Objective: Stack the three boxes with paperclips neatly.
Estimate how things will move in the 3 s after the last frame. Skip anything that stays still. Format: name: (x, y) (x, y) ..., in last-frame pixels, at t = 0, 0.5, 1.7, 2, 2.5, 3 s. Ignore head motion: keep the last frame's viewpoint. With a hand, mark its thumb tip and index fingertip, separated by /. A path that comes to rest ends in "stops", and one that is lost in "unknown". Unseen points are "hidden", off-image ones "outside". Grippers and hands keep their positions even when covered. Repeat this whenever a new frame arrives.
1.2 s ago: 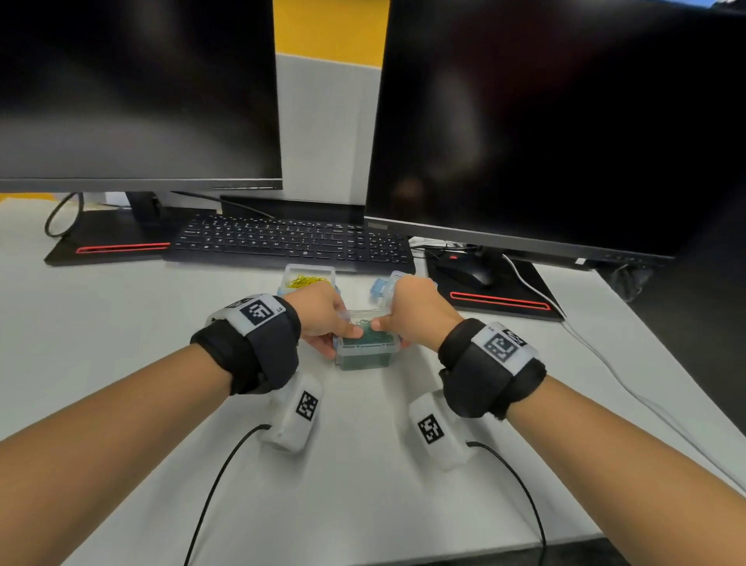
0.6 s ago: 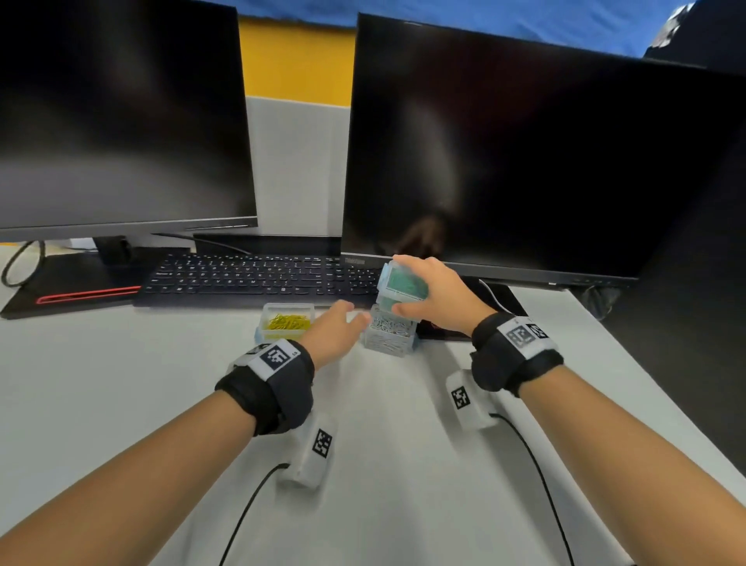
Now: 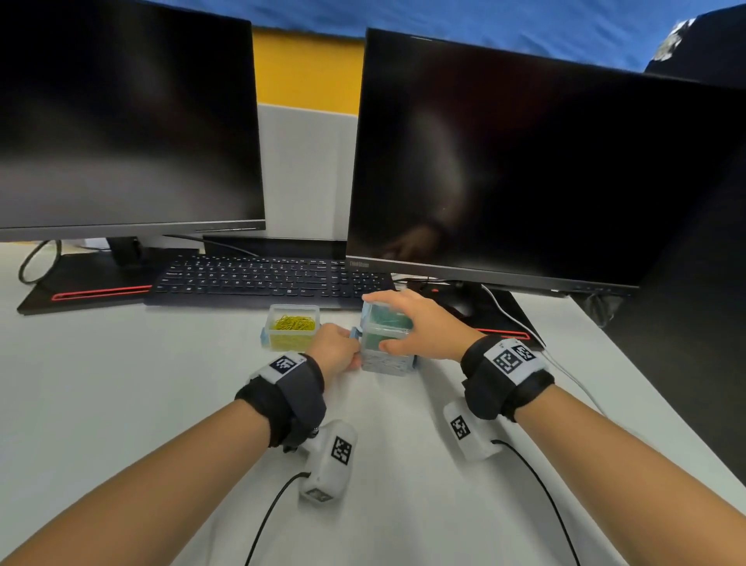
clear box of green paperclips: (386, 324) (343, 344) (299, 275) (294, 278) (298, 294) (309, 322)
clear box of silver paperclips: (386, 357) (350, 401) (284, 307) (279, 310) (283, 333) (294, 408)
clear box of yellow paperclips: (293, 328) (293, 328) (293, 328) (293, 328) (292, 353) (310, 393)
left hand: (351, 351)/(358, 353) (339, 390)/(337, 359) (292, 312)/(289, 265) (287, 315)/(291, 265) (287, 339)/(294, 291) (302, 376)/(306, 314)
right hand: (380, 344)/(365, 296) (331, 364)/(320, 305) (331, 298)/(334, 287) (319, 343)/(315, 308) (319, 359)/(324, 330) (308, 356)/(323, 257)

